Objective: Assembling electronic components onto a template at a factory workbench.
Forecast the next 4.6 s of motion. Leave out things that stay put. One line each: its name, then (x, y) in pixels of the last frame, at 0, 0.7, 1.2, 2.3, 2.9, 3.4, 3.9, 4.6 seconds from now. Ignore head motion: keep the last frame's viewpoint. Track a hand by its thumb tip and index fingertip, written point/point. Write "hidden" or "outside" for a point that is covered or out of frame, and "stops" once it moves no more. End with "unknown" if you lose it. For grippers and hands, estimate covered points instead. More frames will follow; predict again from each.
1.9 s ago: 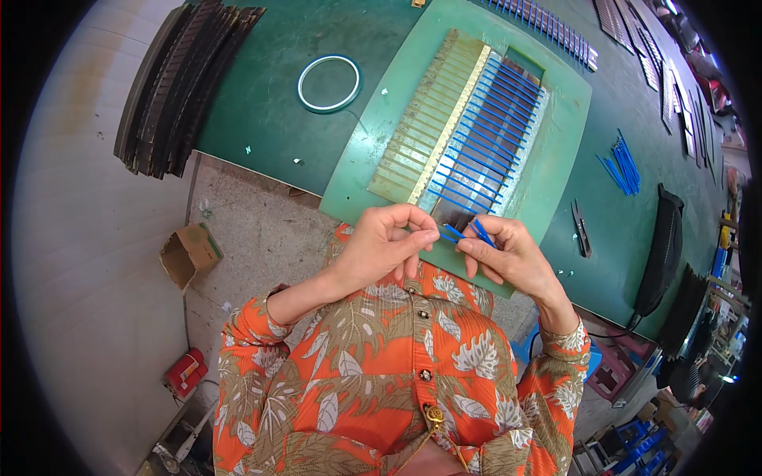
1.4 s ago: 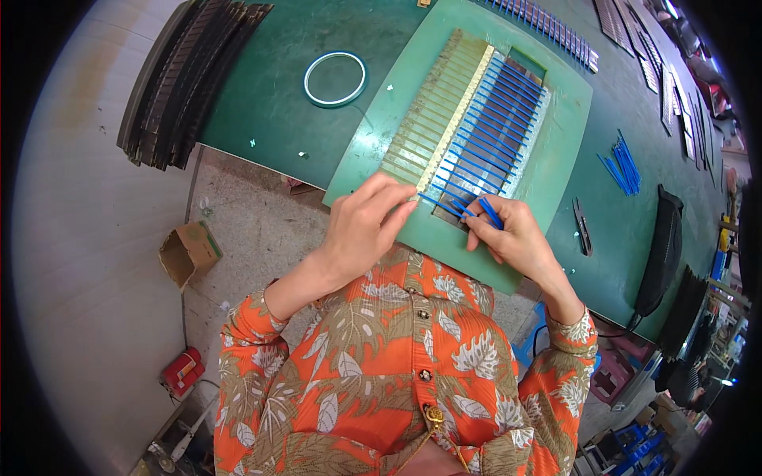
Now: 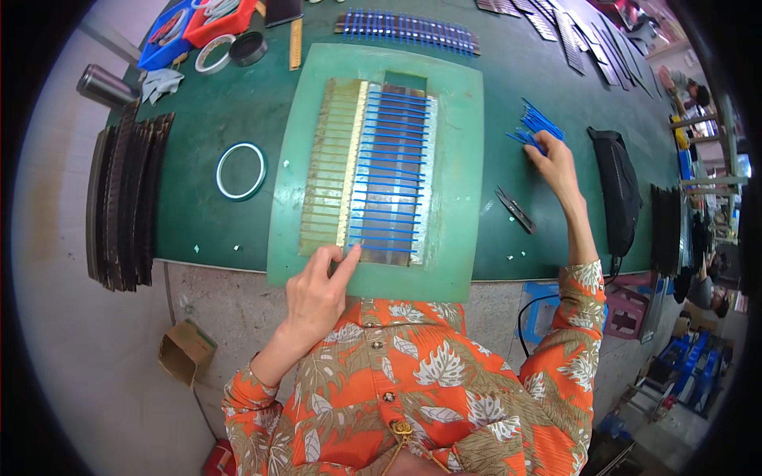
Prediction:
green tape roll: (242, 171) (242, 171) (254, 200) (345, 275) (319, 355) (325, 353) (328, 349) (316, 332)
black thread snips: (516, 211) (511, 201) (497, 181) (424, 163) (412, 74) (405, 80) hidden hidden
left hand: (338, 274)/(358, 247) (261, 201)/(268, 183) (269, 192)/(273, 181) (347, 275)/(354, 240) (344, 443)/(361, 396) (346, 442)/(367, 401) (345, 439)/(366, 399) (341, 430)/(363, 386)
right hand: (527, 146)/(531, 146) (528, 216)/(523, 192) (501, 182)/(495, 175) (440, 148)/(440, 146) (399, 91)/(403, 92) (396, 95)/(403, 95) (396, 94)/(402, 87) (438, 123)/(397, 97)

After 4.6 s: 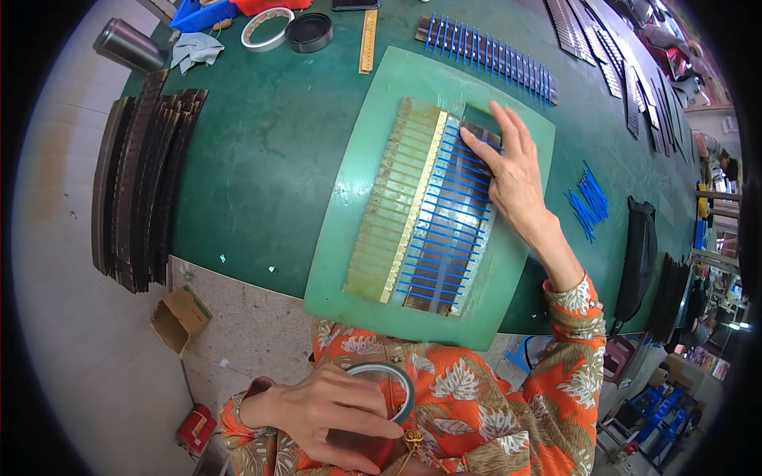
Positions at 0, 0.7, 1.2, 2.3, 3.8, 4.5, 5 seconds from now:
green tape roll: (377, 394) (382, 387) (383, 383) (381, 375) (369, 341) stops
left hand: (379, 465)/(406, 433) (380, 460)/(406, 429) (382, 454)/(410, 425) (384, 434)/(408, 409) (363, 372)/(385, 359) (366, 368)/(386, 357) (369, 365)/(386, 354)
right hand: (502, 164)/(470, 127) (493, 184)/(462, 135) (490, 198)/(457, 150) (483, 226)/(452, 181) (461, 261)/(439, 225) (449, 285)/(430, 253) (446, 302)/(424, 270)

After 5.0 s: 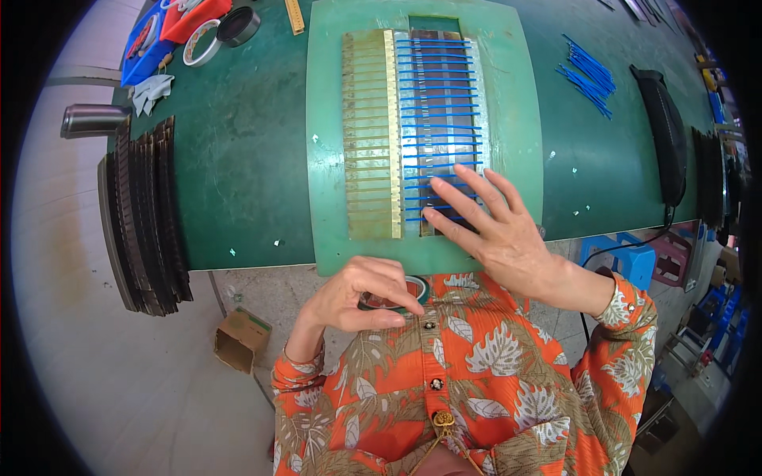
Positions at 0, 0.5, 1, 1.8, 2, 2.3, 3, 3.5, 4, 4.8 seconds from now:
green tape roll: (394, 294) (393, 288) (404, 309) (400, 303) (405, 310) (423, 309) (407, 309) (431, 347) (435, 347) (438, 334)
black thread snips: hidden hidden (479, 184) (456, 221) (478, 214) (502, 211) (527, 94) (474, 20) (467, 25) hidden
left hand: (401, 324)/(419, 308) (400, 282)/(418, 280) (417, 289)/(423, 264) (417, 250)/(418, 259) (426, 261)/(428, 267) (449, 267)/(450, 270) (400, 324)/(398, 266) (447, 421)/(469, 372) (450, 433)/(479, 383) (447, 427)/(482, 377)
right hand: (473, 233)/(435, 202) (470, 246)/(432, 223) (476, 186)/(466, 142) (452, 238)/(437, 220) (467, 226)/(457, 207) (473, 239)/(471, 232) (520, 87)/(523, 83) (453, 37)/(458, 38) (451, 39)/(461, 35) (497, 78)/(449, 50)

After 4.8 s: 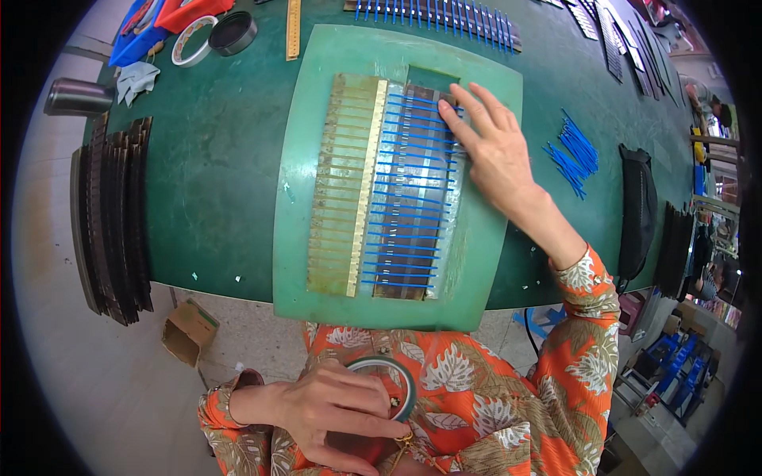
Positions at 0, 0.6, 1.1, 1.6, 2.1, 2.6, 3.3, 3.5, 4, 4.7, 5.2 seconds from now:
green tape roll: (379, 389) (379, 386) (379, 384) (380, 383) (376, 382) (373, 380) (375, 373) (372, 371) (369, 356) (367, 347) (366, 343)
black thread snips: hidden hidden hidden hidden (469, 205) (455, 216) hidden hidden hidden hidden hidden
right hand: (482, 142)/(442, 107) (477, 159)/(440, 119) (479, 181)/(437, 141) (477, 202)/(438, 162) (454, 191)/(454, 183) (458, 207)/(448, 194) (463, 212)/(428, 174) (465, 227)/(430, 188) (462, 235)/(430, 200) (452, 261)/(424, 231) (447, 276)/(419, 246)

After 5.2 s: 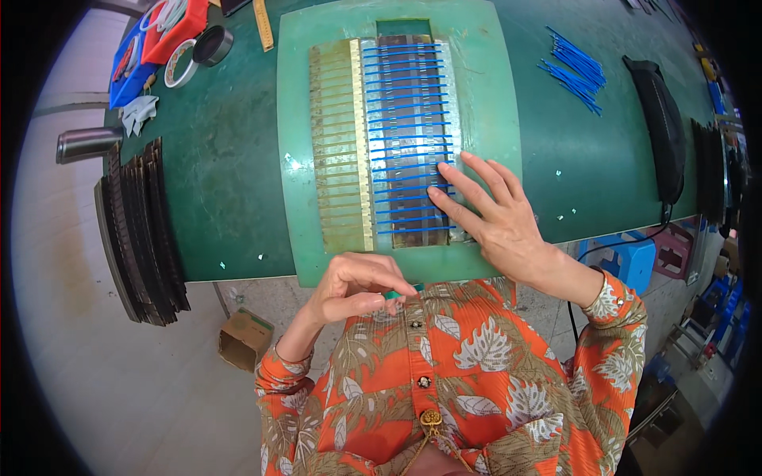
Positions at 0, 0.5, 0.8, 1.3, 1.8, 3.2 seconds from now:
green tape roll: (391, 296) (394, 296) (395, 296) (403, 303) (401, 322) (234, 165)
black thread snips: hidden hidden hidden hidden (454, 220) (559, 159)
left hand: (384, 302)/(410, 291) (389, 308)/(413, 292) (388, 301)/(414, 285) (404, 276)/(412, 245) (414, 297)/(417, 271) (376, 73)/(398, 51)
right hand: (478, 221)/(439, 191) (476, 245)/(437, 216) (475, 244)/(438, 216) (475, 256)/(435, 232) (469, 227)/(459, 195) (421, 178)/(399, 156)

